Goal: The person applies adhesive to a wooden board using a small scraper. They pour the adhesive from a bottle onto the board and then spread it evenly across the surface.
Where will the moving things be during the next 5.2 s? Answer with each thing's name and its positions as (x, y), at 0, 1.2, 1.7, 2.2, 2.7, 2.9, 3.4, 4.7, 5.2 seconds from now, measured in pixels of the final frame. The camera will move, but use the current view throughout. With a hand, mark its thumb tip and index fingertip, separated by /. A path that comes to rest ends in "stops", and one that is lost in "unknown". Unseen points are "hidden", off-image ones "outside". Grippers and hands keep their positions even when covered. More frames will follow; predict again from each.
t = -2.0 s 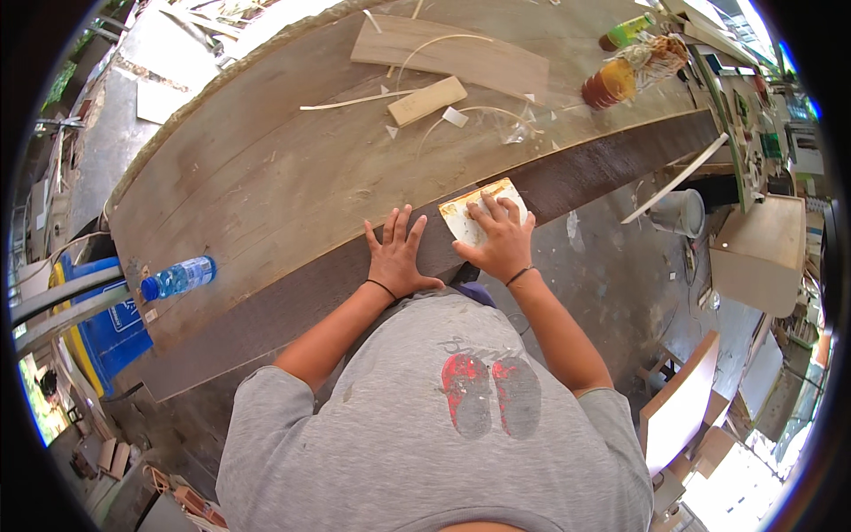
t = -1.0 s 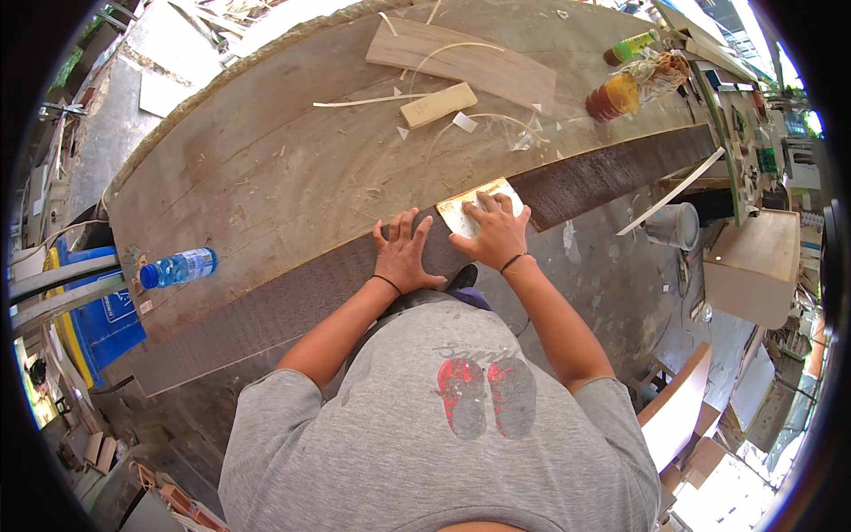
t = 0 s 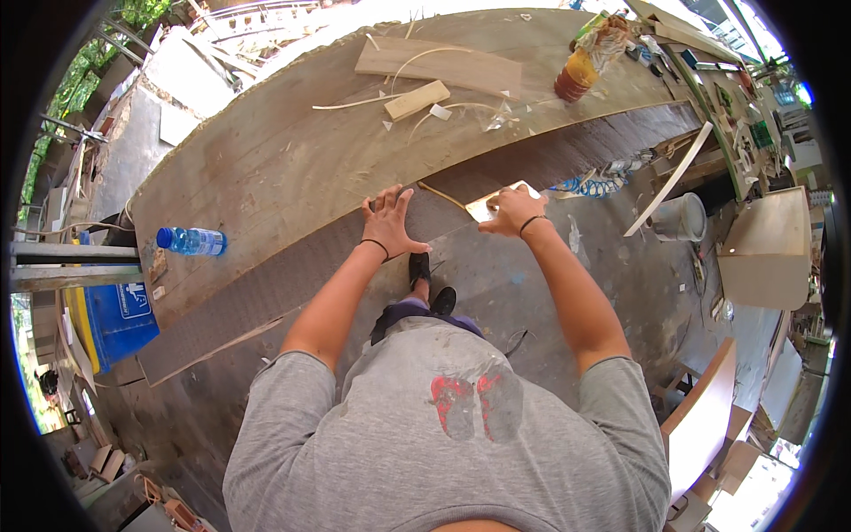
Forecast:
white glue-stained scraper: (501, 203) (415, 217) (412, 211) (414, 207) (446, 220) (474, 237) (388, 240) (367, 231) (387, 234)
left hand: (423, 250)/(406, 191) (365, 288)/(347, 233) (366, 289)/(348, 234) (368, 289)/(350, 236) (366, 291)/(349, 238) (366, 289)/(349, 236) (352, 302)/(329, 235) (348, 302)/(326, 244) (347, 300)/(324, 242)
right hand: (482, 231)/(491, 212) (395, 248)/(405, 218) (393, 241)/(404, 212) (394, 237)/(405, 207) (430, 253)/(439, 225) (456, 270)/(466, 244) (366, 275)/(381, 239) (344, 260)/(360, 233) (368, 265)/(383, 240)

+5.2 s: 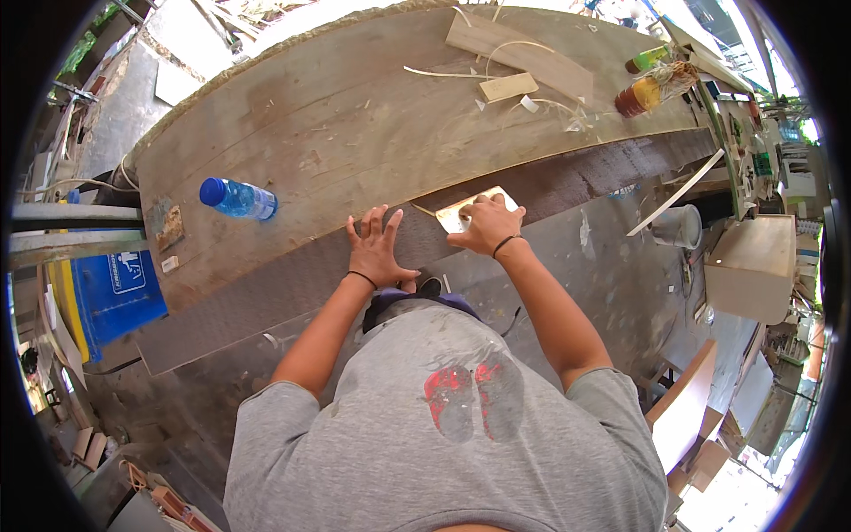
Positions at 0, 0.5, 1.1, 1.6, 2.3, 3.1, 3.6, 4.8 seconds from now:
white glue-stained scraper: (475, 211) (493, 274) (482, 264) (409, 228) (406, 224) (430, 232) (461, 285) (359, 243)
left hand: (412, 275)/(397, 211) (409, 269)/(388, 199) (349, 308)/(334, 232) (350, 298)/(339, 237) (352, 299)/(341, 240) (349, 300)/(337, 241) (353, 302)/(338, 239) (332, 310)/(318, 248)
right hand: (454, 241)/(465, 217) (487, 295)/(493, 274) (539, 280)/(490, 236) (386, 263)/(400, 226) (382, 254)/(397, 222) (410, 266)/(424, 241) (435, 314)/(451, 287) (335, 273)/(351, 240)

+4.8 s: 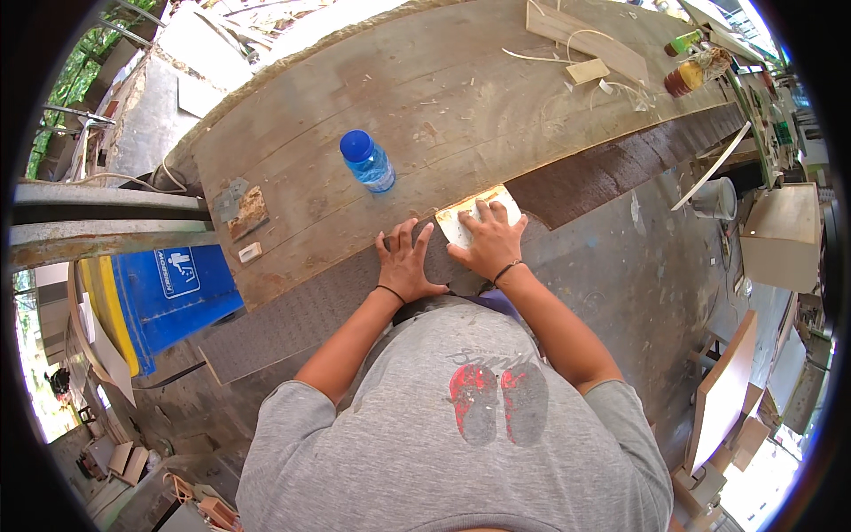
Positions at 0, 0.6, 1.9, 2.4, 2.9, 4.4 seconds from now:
white glue-stained scraper: (476, 217) (478, 217) (502, 282) (440, 238) (438, 239) (476, 251)
left hand: (442, 290)/(429, 225) (444, 290)/(429, 225) (404, 299)/(378, 232) (390, 306)/(365, 244) (393, 308)/(371, 251) (394, 309)/(371, 255)
right hand: (453, 248)/(465, 215) (455, 249)/(467, 214) (492, 310)/(500, 275) (418, 273)/(428, 233) (415, 274)/(426, 238) (458, 286)/(471, 262)

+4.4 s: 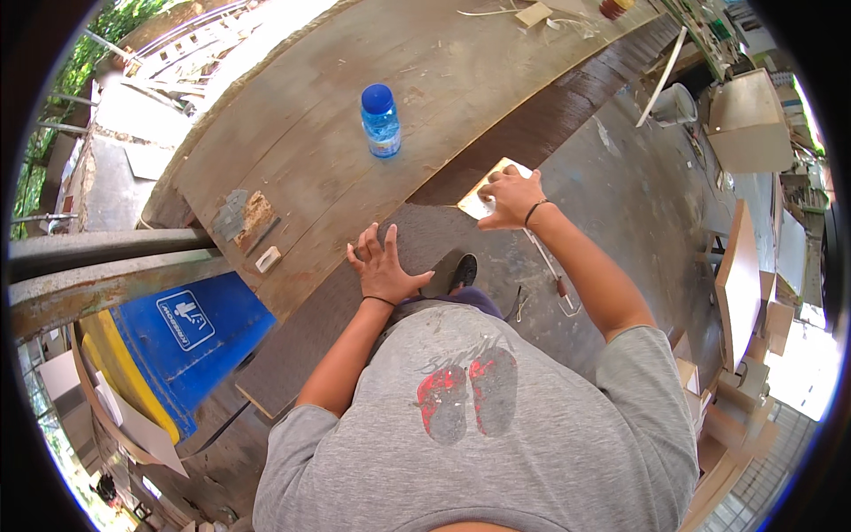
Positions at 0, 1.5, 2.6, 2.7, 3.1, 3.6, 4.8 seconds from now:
white glue-stained scraper: (492, 190) (413, 220) (500, 244) (488, 241) (456, 255) (407, 277) (375, 254)
left hand: (428, 273)/(391, 225) (407, 298)/(367, 245) (405, 293)/(363, 242) (403, 292)/(362, 240) (372, 319)/(323, 264) (345, 339)/(299, 292) (357, 339)/(316, 297)
right hand: (486, 227)/(489, 203) (399, 258)/(401, 223) (491, 270)/(496, 243) (500, 253)/(492, 237) unknown

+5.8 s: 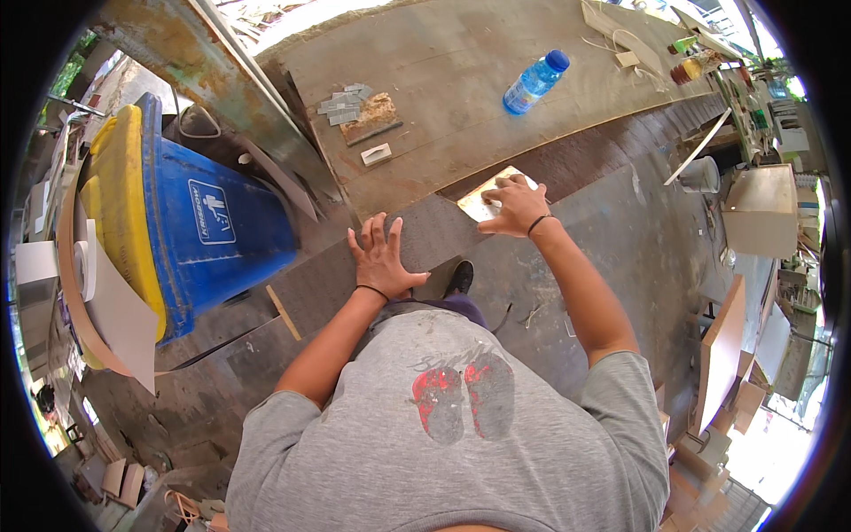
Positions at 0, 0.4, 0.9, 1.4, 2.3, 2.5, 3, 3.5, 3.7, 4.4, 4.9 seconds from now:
white glue-stained scraper: (493, 196) (545, 239) (452, 217) (442, 221) (438, 214) (437, 212) (461, 223) (496, 280) (517, 283) (402, 254) (389, 240)
left hand: (422, 276)/(397, 220) (423, 275)/(399, 219) (410, 288)/(388, 219) (408, 286)/(389, 221) (408, 285)/(390, 223) (408, 284)/(390, 222) (406, 283)/(387, 222) (404, 281)/(381, 216) (385, 293)/(357, 224) (355, 307)/(327, 248) (359, 307)/(332, 250)
right hand: (487, 232)/(488, 200) (538, 264)/(541, 240) (433, 253)/(445, 213) (421, 256)/(432, 217) (417, 250)/(429, 210) (417, 246)/(428, 208) (450, 259)/(456, 228) (498, 296)/(501, 271) (539, 285)/(508, 266) (383, 288)/(395, 246) (368, 276)/(381, 236)

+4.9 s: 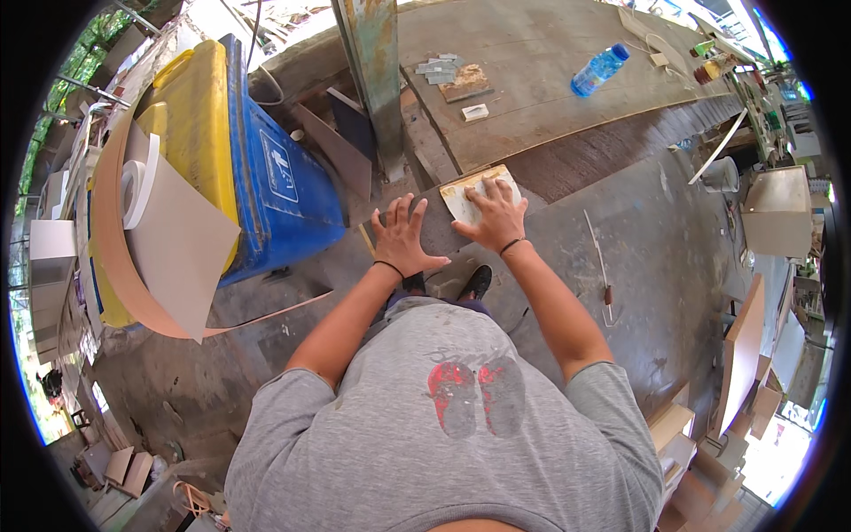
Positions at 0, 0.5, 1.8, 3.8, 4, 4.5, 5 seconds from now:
white glue-stained scraper: (479, 194) (480, 193) (539, 231) (646, 319) (665, 313) (692, 315) (704, 300)
left hand: (443, 261)/(423, 200) (445, 262)/(423, 202) (447, 265)/(423, 204) (596, 103)/(561, 67) (658, 148)/(642, 107) (707, 108)/(689, 67) (707, 74)/(685, 41)
right hand: (458, 227)/(470, 191) (462, 226)/(471, 192) (526, 262)/(533, 236) (666, 337)/(653, 311) (682, 333)/(671, 308) (705, 334)/(697, 315) (720, 314)/(704, 308)

